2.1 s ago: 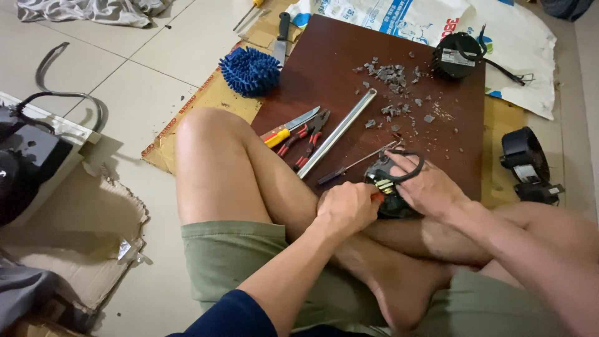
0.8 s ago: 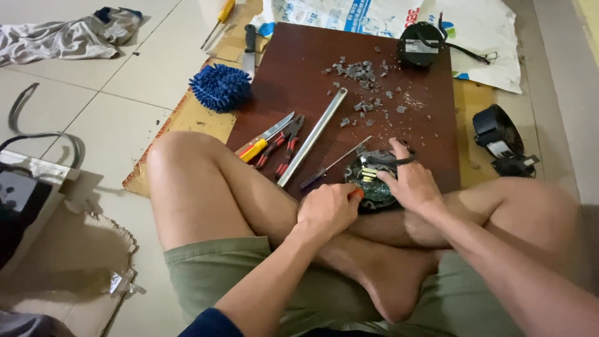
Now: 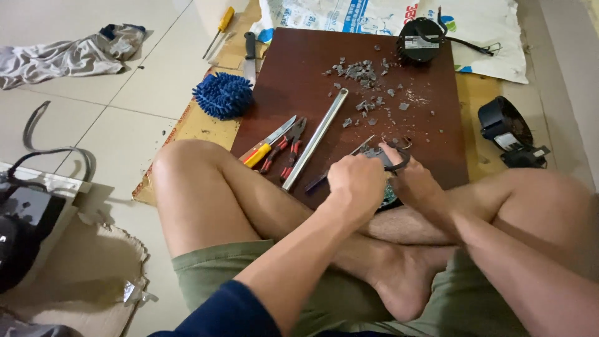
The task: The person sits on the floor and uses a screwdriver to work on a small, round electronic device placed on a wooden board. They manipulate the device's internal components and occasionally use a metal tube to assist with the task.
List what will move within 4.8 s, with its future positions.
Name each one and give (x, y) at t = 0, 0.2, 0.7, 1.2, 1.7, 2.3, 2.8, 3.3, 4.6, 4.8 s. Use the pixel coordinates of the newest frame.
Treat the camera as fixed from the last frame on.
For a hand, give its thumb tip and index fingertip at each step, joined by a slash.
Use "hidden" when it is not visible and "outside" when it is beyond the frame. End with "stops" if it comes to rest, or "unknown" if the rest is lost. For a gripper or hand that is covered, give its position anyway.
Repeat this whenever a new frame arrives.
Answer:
round black device with exposed circuit board: (386, 182) (382, 179) (381, 180) (381, 179) (381, 180) (384, 179) (381, 178) (384, 167) (384, 177) (384, 176)
left hand: (371, 183)/(371, 185) (359, 183)/(351, 189) (361, 187)/(359, 182) (363, 187)/(360, 183) (363, 187)/(361, 183) (361, 178)/(359, 180) (362, 191)/(357, 183) (354, 201)/(349, 194) (356, 200)/(349, 199) (358, 201)/(349, 200)
right hand: (391, 177)/(382, 145) (397, 178)/(388, 149) (394, 180)/(388, 151) (396, 178)/(389, 147) (388, 181)/(386, 149) (393, 174)/(386, 144) (392, 179)/(388, 149) (393, 175)/(408, 160) (387, 184)/(394, 177) (388, 183)/(391, 178)

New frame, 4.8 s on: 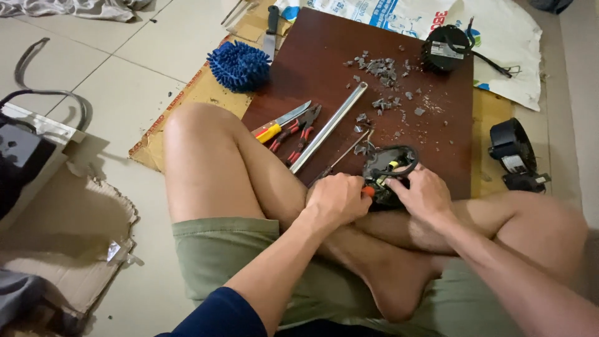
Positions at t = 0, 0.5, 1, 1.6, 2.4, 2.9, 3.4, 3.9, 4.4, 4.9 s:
orange-handled screwdriver: (368, 191) (369, 192) (370, 191) (370, 182) (371, 179) (375, 185) (376, 185) (370, 187) (368, 190) (380, 185)
left hand: (365, 197)/(354, 194) (365, 197)/(355, 195) (365, 197)/(356, 196) (367, 188)/(362, 185) (366, 186)/(361, 182) (374, 189)/(378, 185) (372, 187)/(379, 183) (368, 194)/(374, 183) (369, 195)/(373, 186) (370, 187)/(372, 189)
right hand: (394, 183)/(397, 179) (385, 184)/(396, 175) (387, 184)/(395, 177) (390, 184)/(396, 177) (411, 162)/(421, 160) (406, 178)/(415, 167) (411, 183)/(420, 167) (410, 181)/(417, 167) stops

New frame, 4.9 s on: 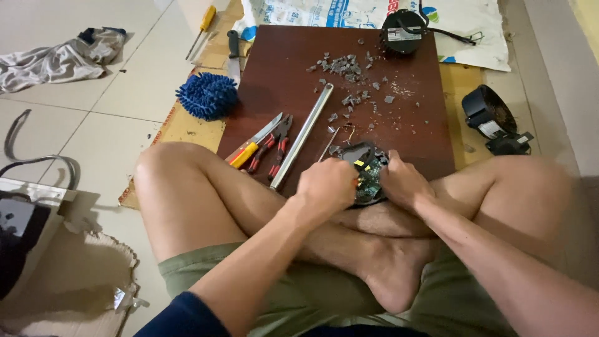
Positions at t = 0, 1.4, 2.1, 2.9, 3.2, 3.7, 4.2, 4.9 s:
left hand: (345, 186)/(350, 186) (347, 195)/(347, 188) (348, 190)/(349, 183) (351, 194)/(349, 185) (353, 196)/(344, 192) stops
right hand: (385, 169)/(389, 157) (364, 190)/(374, 179) (377, 177)/(384, 177) (379, 171)/(388, 173) (377, 174)/(386, 170) (373, 179)/(386, 173) (379, 178)/(384, 175) (369, 179)/(382, 176)

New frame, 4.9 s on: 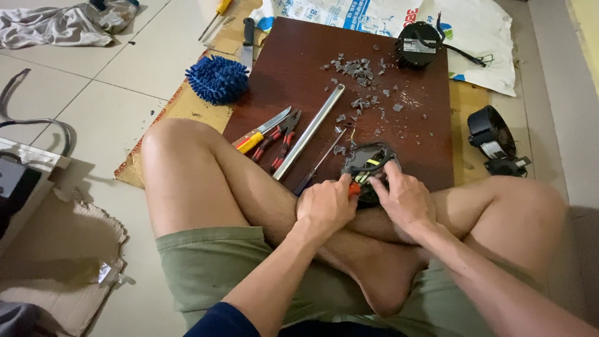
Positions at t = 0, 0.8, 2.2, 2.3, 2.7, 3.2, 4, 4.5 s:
left hand: (354, 199)/(345, 191) (353, 200)/(345, 191) (353, 201)/(344, 193) (353, 202)/(345, 192) (354, 202)/(344, 193) (348, 205)/(344, 197) (345, 204)/(338, 204) (351, 207)/(344, 204)
right hand: (373, 182)/(386, 180) (376, 186)/(382, 179) (476, 143)/(479, 134) (511, 113)/(509, 112) (410, 141)/(410, 148) (383, 168)/(389, 164) (364, 175)/(391, 156) (378, 170)/(403, 152)

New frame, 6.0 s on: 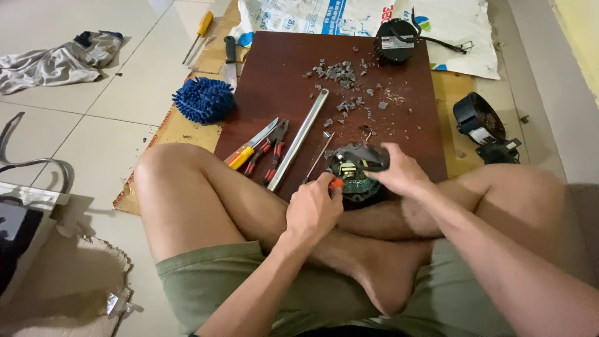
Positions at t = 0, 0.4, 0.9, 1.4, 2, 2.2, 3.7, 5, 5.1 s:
left hand: (338, 190)/(335, 185) (331, 183)/(330, 183) (333, 185)/(332, 188) (334, 189)/(336, 191) (332, 182)/(334, 185) (333, 180)/(334, 181) (337, 190)/(337, 198) stops
right hand: (362, 174)/(382, 146) (377, 178)/(373, 152) (382, 180)/(374, 156) (379, 181)/(371, 159) (378, 181)/(371, 157) (380, 182)/(368, 157) (344, 175)/(339, 163) (346, 173)/(349, 168) (345, 174)/(349, 169)

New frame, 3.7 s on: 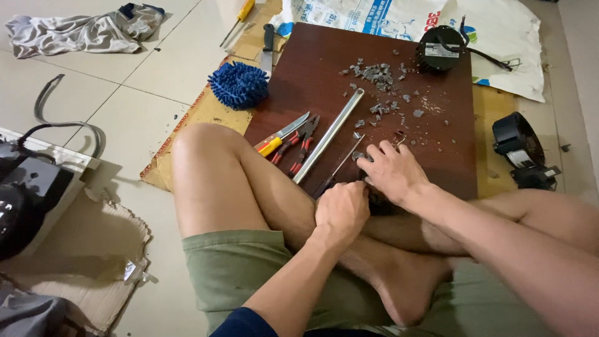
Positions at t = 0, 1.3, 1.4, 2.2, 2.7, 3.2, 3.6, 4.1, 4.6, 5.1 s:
round black device with exposed circuit board: (384, 187) (385, 187) (385, 188) (388, 188) (388, 188) (386, 188) (386, 188) (395, 181) (399, 181) (400, 180)
left hand: (362, 193)/(360, 201) (363, 193)/(362, 201) (362, 194)/(361, 202) (366, 197)/(364, 204) (365, 196)/(364, 204) (365, 194)/(365, 199) (364, 195)/(364, 198) (369, 200)/(370, 194) (363, 173)/(360, 186) (362, 177)/(356, 194)
right hand: (370, 179)/(367, 166) (372, 177)/(376, 172) (371, 178)/(376, 174) (376, 178)/(382, 176) (379, 171)/(383, 173) (378, 169)/(386, 174) (373, 176)/(377, 170) (406, 178)/(414, 170) (415, 174)/(421, 164) (416, 173)/(422, 163)

